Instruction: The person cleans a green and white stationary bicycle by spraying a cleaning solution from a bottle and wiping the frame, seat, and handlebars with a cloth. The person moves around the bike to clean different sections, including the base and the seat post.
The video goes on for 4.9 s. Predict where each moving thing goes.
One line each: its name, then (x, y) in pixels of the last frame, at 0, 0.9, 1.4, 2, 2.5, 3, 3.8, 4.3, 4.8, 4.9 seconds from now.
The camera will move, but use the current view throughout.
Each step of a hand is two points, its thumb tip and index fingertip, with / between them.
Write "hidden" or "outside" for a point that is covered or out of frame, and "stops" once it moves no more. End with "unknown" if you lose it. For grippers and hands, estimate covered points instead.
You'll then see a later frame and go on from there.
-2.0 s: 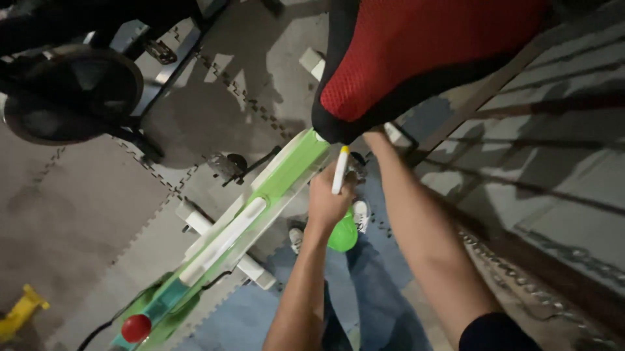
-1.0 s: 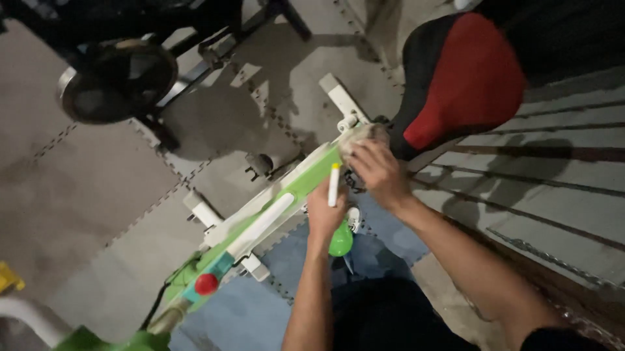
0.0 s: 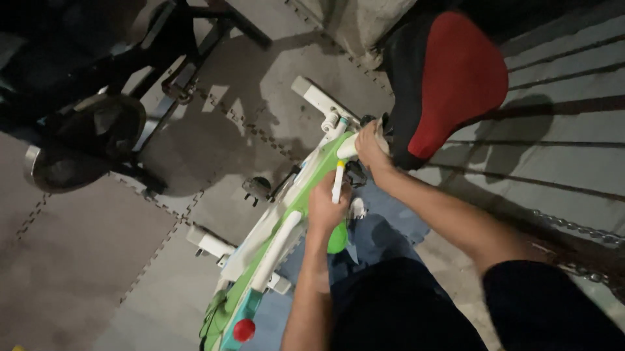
green spray bottle with white and yellow nozzle: (337, 208) (349, 220) (395, 209) (432, 187) (462, 136) (461, 136) (411, 179) (391, 201) (376, 211) (371, 220)
beige and dark cleaning cloth: (379, 134) (379, 136) (476, 134) (486, 47) (468, 32) (438, 23) (425, 67) (413, 74) (378, 61) (363, 62)
left hand: (345, 185)/(343, 177) (364, 192)/(359, 176) (416, 186)/(414, 175) (449, 165)/(441, 123) (487, 88)/(474, 73) (473, 91)/(447, 69) (414, 141)/(404, 121) (397, 164)/(389, 156) (382, 177)/(376, 178) (376, 188)/(372, 184)
right hand: (366, 141)/(364, 123) (381, 161)/(378, 139) (485, 150)/(472, 132) (485, 63)/(509, 37) (474, 34)/(470, 36) (441, 28)/(427, 26) (415, 129)/(396, 122) (390, 135)/(396, 124) (377, 70)/(371, 58) (366, 72)/(365, 55)

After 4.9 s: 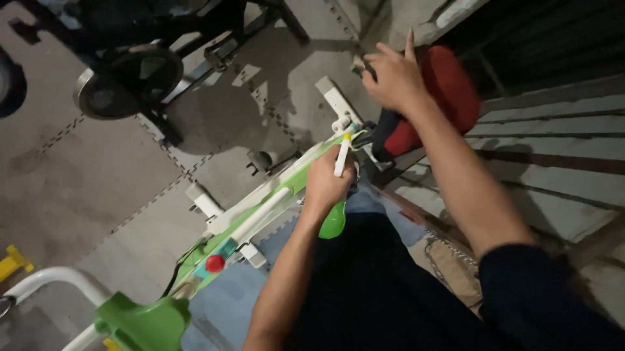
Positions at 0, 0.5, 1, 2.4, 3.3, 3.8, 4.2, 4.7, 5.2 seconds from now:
green spray bottle with white and yellow nozzle: (337, 186) (303, 212) (297, 241) outside outside outside outside outside outside
beige and dark cleaning cloth: (365, 66) (345, 139) (307, 179) outside outside (163, 347) outside (179, 347) (193, 325)
left hand: (347, 162)/(345, 159) (313, 191)/(308, 186) (292, 218)/(288, 213) outside outside outside outside outside (125, 349)/(132, 338)
right hand: (365, 75)/(369, 62) (324, 143)/(334, 144) (305, 162)/(303, 162) outside/(238, 341) outside/(153, 348) (158, 347)/(162, 336) outside (180, 348)/(185, 338) (194, 330)/(204, 319)

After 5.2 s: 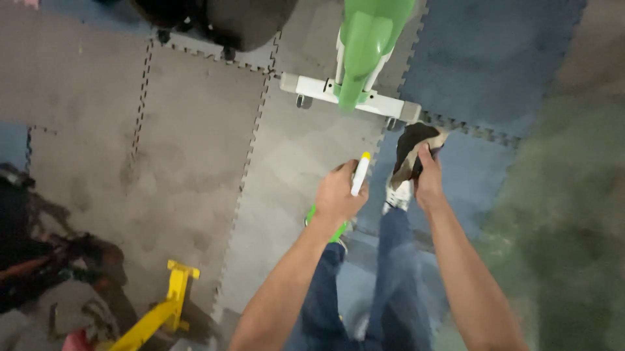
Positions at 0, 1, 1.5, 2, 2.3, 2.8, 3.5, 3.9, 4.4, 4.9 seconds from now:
green spray bottle with white and yellow nozzle: (345, 197) (368, 132) (384, 126) (381, 127) (381, 122) (378, 127) (355, 138) (313, 136) (285, 118) (270, 116)
beige and dark cleaning cloth: (415, 149) (373, 101) (346, 90) (338, 101) (353, 97) (358, 90) (362, 109) (364, 133) (351, 126) (350, 79)
left hand: (362, 181)/(359, 165) (374, 114)/(370, 111) (383, 115)/(379, 93) (380, 114)/(375, 100) (379, 113)/(376, 96) (376, 114)/(375, 99) (356, 125)/(354, 111) (320, 126)/(322, 115) (301, 113)/(308, 108) (284, 113)/(296, 96)
right hand: (424, 146)/(422, 139) (376, 106)/(370, 99) (353, 84)/(346, 78) (348, 88)/(335, 88) (356, 107)/(354, 97) (363, 101)/(356, 88) (366, 112)/(365, 106) (363, 138)/(368, 129) (348, 134)/(353, 121) (338, 92)/(340, 78)

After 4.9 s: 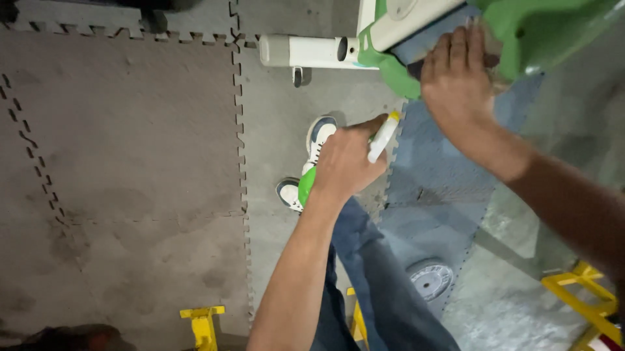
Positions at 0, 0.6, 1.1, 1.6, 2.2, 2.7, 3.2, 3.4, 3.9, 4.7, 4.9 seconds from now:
green spray bottle with white and yellow nozzle: (350, 159) (345, 120) (347, 107) (352, 102) (337, 102) (332, 103) (334, 104) (323, 90) (328, 70) (309, 73) (306, 79)
beige and dark cleaning cloth: (463, 56) (436, 44) (405, 64) (433, 62) (437, 54) (406, 75) (397, 19) outside outside (376, 20) (383, 27)
left hand: (379, 152)/(390, 114) (375, 109)/(384, 66) (377, 102)/(387, 57) (385, 99)/(404, 60) (376, 102)/(390, 55) (364, 105)/(377, 57) (365, 97)/(368, 59) (351, 82)/(354, 44) (361, 62)/(362, 22) (341, 70)/(340, 28) (340, 76)/(340, 36)
right hand: (437, 81)/(437, 55) (404, 86)/(400, 66) (391, 79)/(401, 52) (421, 94)/(434, 58) (440, 80)/(449, 52) (404, 80)/(411, 68) (421, 48)/(415, 28) (425, 36)/(412, 17) (415, 34)/(393, 2) (366, 52)/(365, 30) (375, 42)/(377, 23)

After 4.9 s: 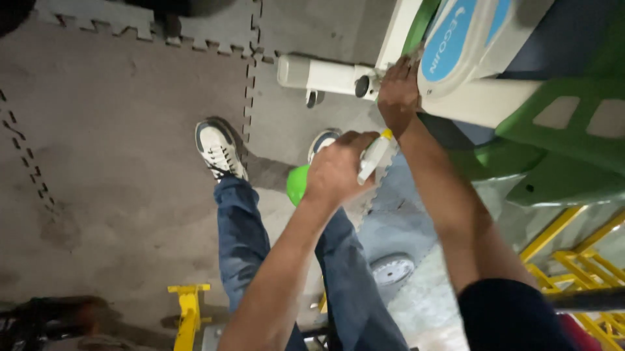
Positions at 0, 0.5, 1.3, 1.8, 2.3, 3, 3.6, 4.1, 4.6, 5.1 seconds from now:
green spray bottle with white and yellow nozzle: (340, 166) (339, 164) (320, 160) (316, 158) (301, 149) (294, 147) (290, 145) (289, 150) (307, 118) (330, 116)
beige and dark cleaning cloth: (402, 68) (391, 64) (372, 93) (329, 82) (330, 67) (295, 77) (345, 75) (321, 88) (377, 75) (374, 78)
left hand: (370, 170)/(376, 135) (364, 162)/(368, 132) (341, 143)/(341, 124) (327, 143)/(323, 117) (319, 136)/(318, 112) (314, 141)/(314, 112) (311, 138)/(310, 108) (313, 142)/(316, 113) (333, 119)/(342, 87) (360, 113)/(363, 79)
right hand: (392, 81)/(397, 62) (376, 78)/(381, 64) (365, 99)/(371, 83) (326, 98)/(326, 78) (315, 73)/(329, 57) (302, 97)/(293, 80) (337, 102)/(330, 74) (324, 109)/(325, 86) (355, 87)/(363, 77) (360, 92)/(365, 82)

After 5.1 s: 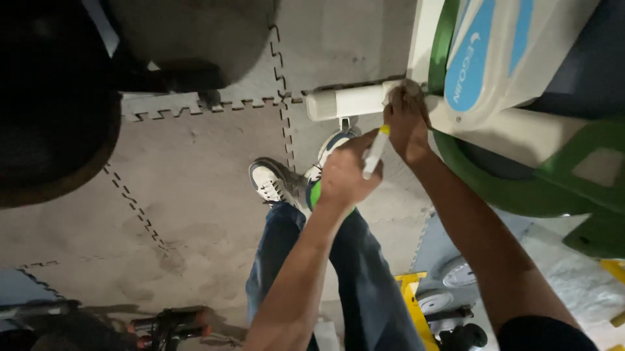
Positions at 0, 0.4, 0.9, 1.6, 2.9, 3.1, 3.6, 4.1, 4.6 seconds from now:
green spray bottle with white and yellow nozzle: (350, 170) (375, 122) (373, 79) (382, 18) (426, 73) (431, 109) (440, 86) (398, 81) (382, 91)
beige and dark cleaning cloth: (403, 94) (398, 51) (423, 39) (423, 34) outside (521, 62) (570, 15) outside (496, 28)
left hand: (379, 162)/(377, 128) (403, 125)/(408, 77) (407, 81)/(414, 54) (422, 16)/outside (479, 39)/(483, 2) (495, 79)/(494, 41) (512, 82)/(536, 22) (462, 76)/(486, 15) (438, 84)/(444, 44)
right hand: (391, 111)/(395, 100) (398, 64)/(388, 39) (417, 7)/outside outside (499, 40)/outside (465, 92)/(523, 46) (505, 83)/(534, 15) (524, 24)/outside (454, 44)/outside

